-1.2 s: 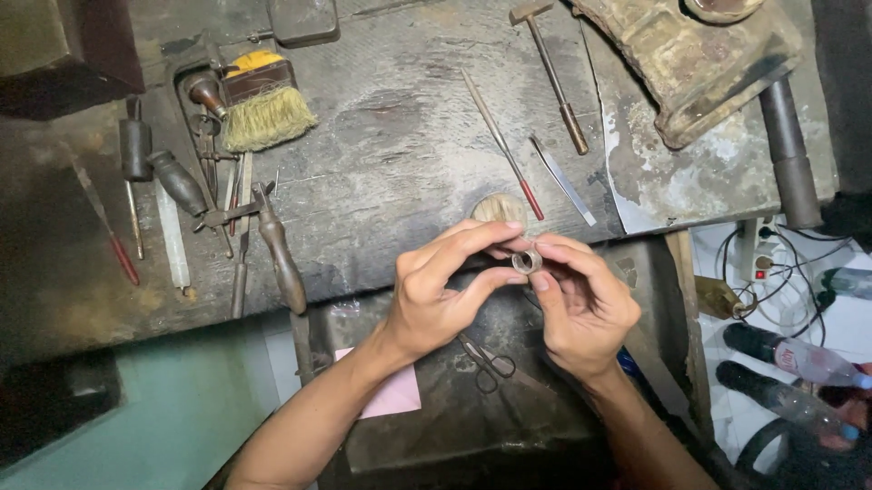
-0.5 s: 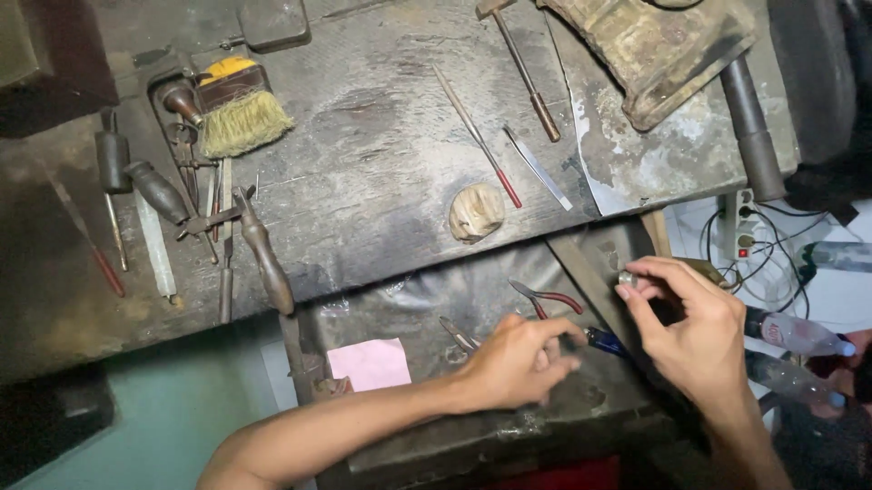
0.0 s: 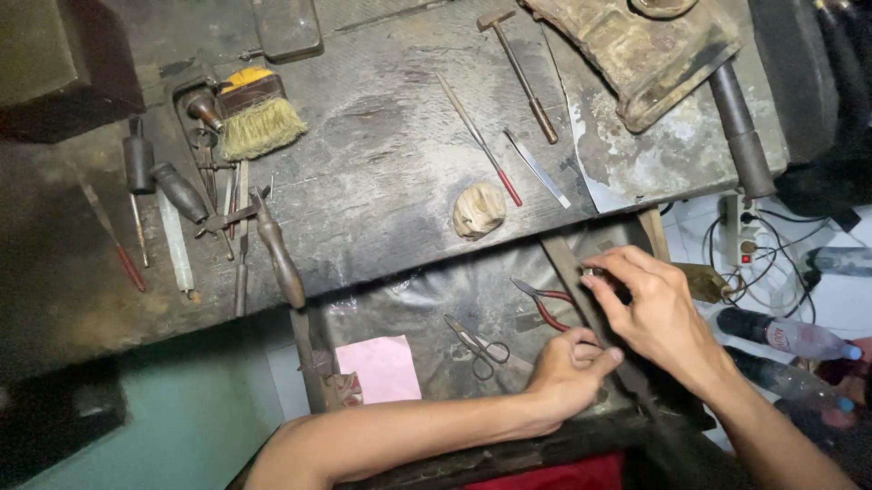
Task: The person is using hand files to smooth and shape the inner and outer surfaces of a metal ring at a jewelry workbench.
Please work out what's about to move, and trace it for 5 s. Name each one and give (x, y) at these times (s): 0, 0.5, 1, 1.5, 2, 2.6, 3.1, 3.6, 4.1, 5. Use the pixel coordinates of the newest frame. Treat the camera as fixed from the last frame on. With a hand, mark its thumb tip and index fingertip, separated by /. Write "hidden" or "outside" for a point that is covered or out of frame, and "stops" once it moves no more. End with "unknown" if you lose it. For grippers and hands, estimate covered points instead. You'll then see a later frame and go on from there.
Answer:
silver metal ring: (589, 274) (481, 307) (485, 308) (492, 310) (501, 266) (505, 265) (512, 247) (512, 245) (485, 256) (415, 240)
large flat hand file: (599, 327) (462, 365) (463, 347) (477, 333) (473, 302) (470, 301) (470, 297) (466, 299) (461, 315) (479, 337)
steel tweezers: (538, 170) (538, 170) (538, 170) (538, 170) (524, 142) stops
left hand: (620, 351)/(607, 349) (477, 328)/(478, 338) (459, 367)/(452, 381) (451, 379)/(450, 394) (453, 351)/(448, 366) (459, 351)/(453, 364) (458, 351)/(455, 363) (456, 350)/(458, 360) (449, 363)/(447, 374) (433, 398)/(421, 406)
right hand: (588, 282)/(583, 262) (483, 316)/(479, 302) (482, 315)/(486, 309) (495, 333)/(491, 306) (532, 282)/(500, 259) (503, 280)/(496, 268) (506, 258)/(513, 239) (506, 257)/(512, 238) (476, 274)/(488, 249) (586, 262)/(589, 246)

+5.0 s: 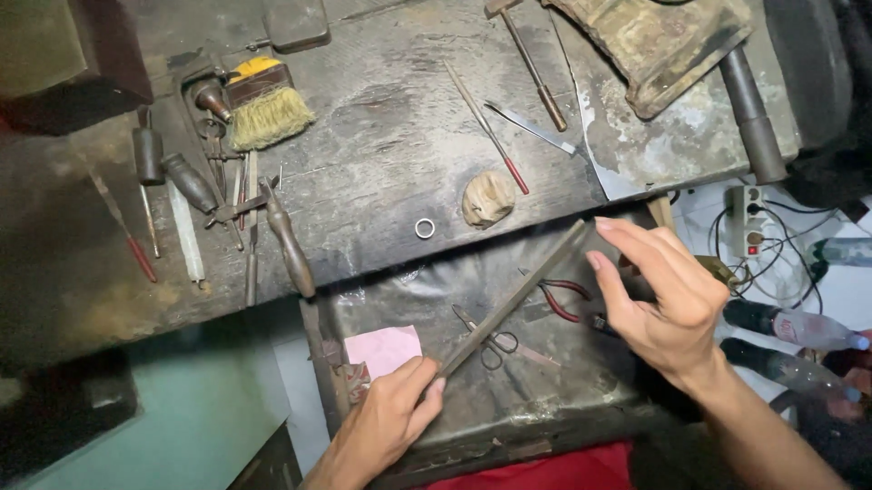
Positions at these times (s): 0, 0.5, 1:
large flat hand file: (493, 321) (472, 323) hidden
left hand: (443, 386)/(431, 395) (442, 355)/(425, 328) (533, 294)/(540, 260)
right hand: (598, 248)/(601, 231) (552, 282)/(592, 308) (595, 198)/(496, 255)

